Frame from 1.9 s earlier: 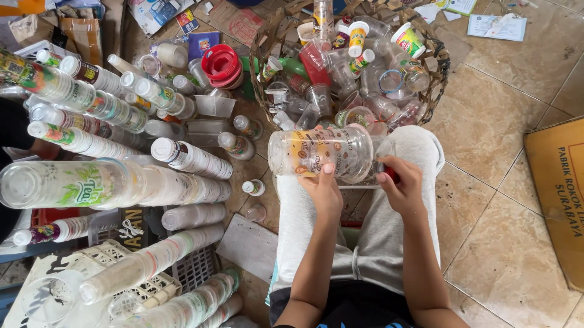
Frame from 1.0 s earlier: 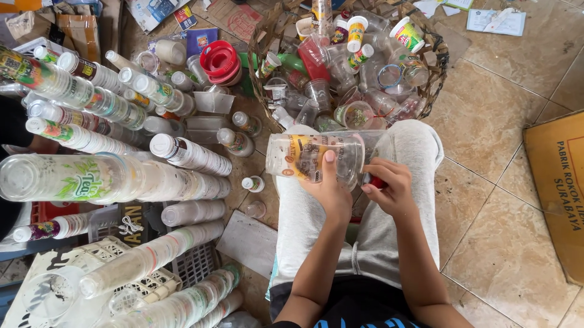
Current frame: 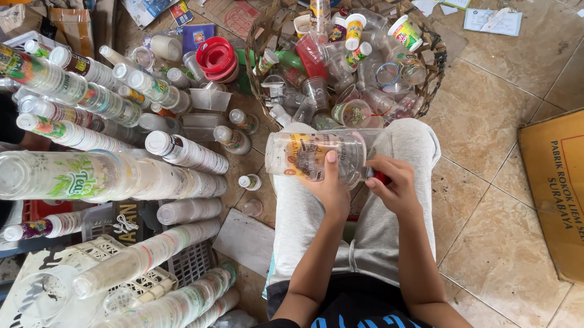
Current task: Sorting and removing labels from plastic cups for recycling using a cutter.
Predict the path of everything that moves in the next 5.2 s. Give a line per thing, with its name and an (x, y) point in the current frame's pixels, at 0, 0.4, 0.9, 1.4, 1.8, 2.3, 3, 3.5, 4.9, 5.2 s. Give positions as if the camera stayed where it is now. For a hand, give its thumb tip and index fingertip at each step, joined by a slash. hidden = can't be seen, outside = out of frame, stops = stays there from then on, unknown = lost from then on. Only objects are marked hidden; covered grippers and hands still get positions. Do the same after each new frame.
clear plastic cup with yellow and brown print: (316, 156) (320, 158) (322, 160) (326, 150) (336, 148) (337, 149) (337, 148) (333, 148) (303, 144) (302, 144)
red cutter knife: (378, 175) (382, 170) (386, 173) (377, 177) (376, 179) (370, 175) (374, 174) (392, 153) (401, 153) (403, 152)
left hand: (339, 151)/(295, 149) (346, 155)/(295, 154) (348, 160)/(301, 158) (333, 148)/(318, 140) (327, 144)/(348, 135) (321, 131)/(348, 128) (329, 135)/(345, 130) (323, 137)/(339, 132) (285, 133)/(311, 122) (288, 140)/(305, 124)
right hand: (361, 177)/(361, 165) (368, 170)/(366, 162) (371, 178)/(368, 166) (363, 180)/(361, 171) (356, 184)/(362, 169) (355, 180)/(358, 157) (370, 173)/(359, 157) (391, 155)/(383, 135) (382, 152)/(384, 149) (380, 150)/(388, 149)

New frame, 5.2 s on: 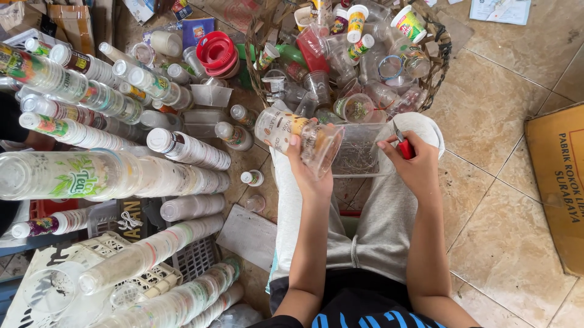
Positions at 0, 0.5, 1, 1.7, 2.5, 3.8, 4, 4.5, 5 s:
clear plastic cup with yellow and brown print: (300, 139) (318, 163) (324, 179) (345, 196) (336, 182) (344, 185) (335, 180) (324, 152) (311, 150)
red cutter knife: (403, 146) (387, 172) (393, 180) (408, 183) (400, 184) (409, 182) (401, 183) (386, 176) (370, 180)
left hand: (286, 136)/(303, 119) (346, 169)/(300, 152) (360, 192)/(324, 169) (377, 219)/(315, 171) (371, 199)/(311, 158) (378, 203)/(317, 159) (369, 201)/(336, 178) (345, 172)/(309, 145) (360, 168)/(308, 146)
right hand: (380, 144)/(388, 143) (376, 185)/(378, 150) (391, 195)/(394, 165) (412, 178)/(407, 147) (407, 180)/(397, 155) (413, 186)/(402, 154) (406, 193)/(411, 137) (390, 186)/(396, 134) (354, 195)/(352, 175)

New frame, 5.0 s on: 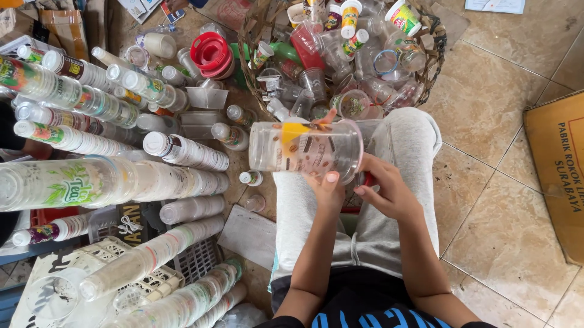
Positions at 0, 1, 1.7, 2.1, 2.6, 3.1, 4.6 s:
clear plastic cup with yellow and brown print: (307, 149) (332, 158) (335, 153) (331, 154) (332, 158) (327, 157) (336, 167)
red cutter knife: (367, 179) (383, 187) (386, 183) (386, 183) (388, 176) (386, 173) (396, 182)
left hand: (356, 167)/(304, 146) (366, 168)/(342, 139) (378, 162)/(338, 138) (372, 160)/(335, 135) (376, 163)/(341, 138) (379, 166)/(335, 137) (387, 172)/(335, 137)
right hand: (351, 194)/(349, 174) (371, 201)/(377, 187) (373, 184)/(371, 182) (383, 180)/(379, 180) (380, 183)/(381, 183) (385, 175)/(385, 184) (404, 160)/(390, 183)

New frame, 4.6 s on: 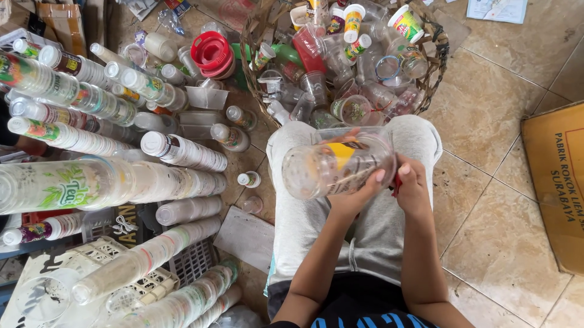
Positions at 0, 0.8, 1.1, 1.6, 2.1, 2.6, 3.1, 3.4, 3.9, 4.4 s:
clear plastic cup with yellow and brown print: (338, 167) (334, 137) (338, 135) (343, 143) (347, 144) (339, 143) stops
red cutter knife: (397, 182) (377, 170) (387, 166) (390, 172) (390, 167) (383, 166) (381, 165) (383, 168) (383, 173) hidden
left hand: (389, 172)/(338, 137) (320, 133)/(350, 122) (335, 132)/(369, 127) (363, 148)/(365, 138) (357, 144)/(385, 140) (357, 146)/(370, 140) (361, 151)/(361, 143) (360, 158)/(361, 143) (349, 150)/(375, 146) (338, 149)/(371, 144)
right hand: (405, 161)/(390, 184) (384, 163)/(375, 147) (371, 159)/(375, 151) (374, 168)/(376, 166) (379, 161)/(378, 162) (389, 143)/(384, 158) (393, 149)/(387, 160) (378, 161)/(378, 173) (363, 160)/(367, 173) (364, 155)/(371, 169)

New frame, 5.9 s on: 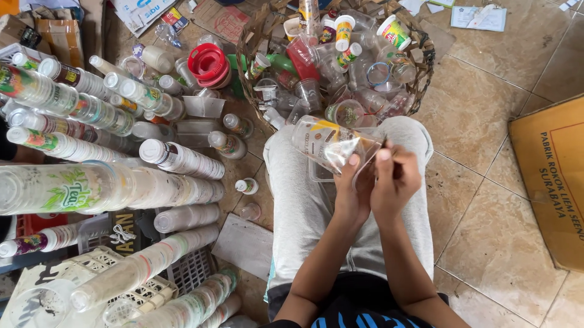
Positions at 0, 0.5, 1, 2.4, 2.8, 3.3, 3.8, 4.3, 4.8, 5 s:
clear plastic cup with yellow and brown print: (337, 148) (341, 142) (346, 141) (283, 140) (276, 142) (295, 141) (328, 135) (345, 120) (325, 130) (327, 129)
red cutter knife: (390, 162) (378, 174) (383, 176) (394, 167) (393, 165) (396, 164) (396, 158) (391, 159) (381, 161) (379, 160)
left hand: (355, 153)/(360, 145) (348, 147)/(371, 141) (357, 147)/(375, 144) (287, 142)/(305, 128) (278, 142)/(298, 129) (276, 145)/(306, 123) (324, 139)/(345, 133) (322, 136)/(345, 123) (311, 138)/(339, 128) (311, 136)/(341, 127)
right hand: (376, 151)/(375, 163) (379, 151)/(377, 165) (383, 154)/(380, 169) (419, 130)/(401, 139) (424, 127)/(393, 123) (379, 139)/(388, 152) (374, 143)/(377, 133) (374, 140)/(375, 139) (361, 144)/(360, 150) (365, 144)/(362, 150)

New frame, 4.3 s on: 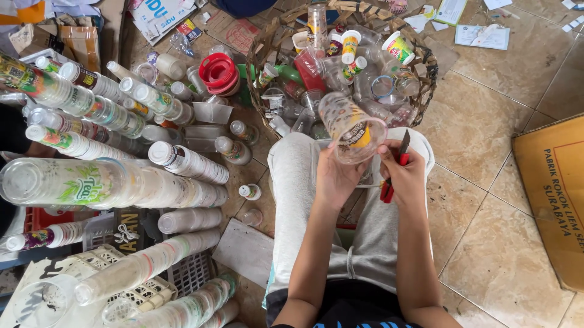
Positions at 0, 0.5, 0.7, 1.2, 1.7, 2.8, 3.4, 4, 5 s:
clear plastic cup with yellow and brown print: (352, 127) (333, 136) (335, 135) (331, 135) (320, 145) (334, 151) (343, 153) (325, 150) (335, 154)
red cutter knife: (397, 166) (387, 168) (385, 167) (387, 172) (366, 179) (379, 175) (402, 169) (410, 178) (403, 186)
left hand: (329, 142)/(352, 130) (319, 143)/(346, 135) (319, 141)/(349, 133) (313, 140)/(341, 128) (296, 151)/(329, 132) (309, 152)/(341, 138) (319, 149)/(352, 137) (300, 148)/(332, 136) (308, 152)/(342, 140)
right hand: (380, 147)/(382, 146) (368, 150)/(367, 156) (372, 150)/(368, 156) (373, 153)/(373, 172) (354, 174)/(361, 180) (367, 174)/(369, 171) (408, 170)/(394, 175) (455, 171)/(413, 125) (369, 178)/(368, 172)

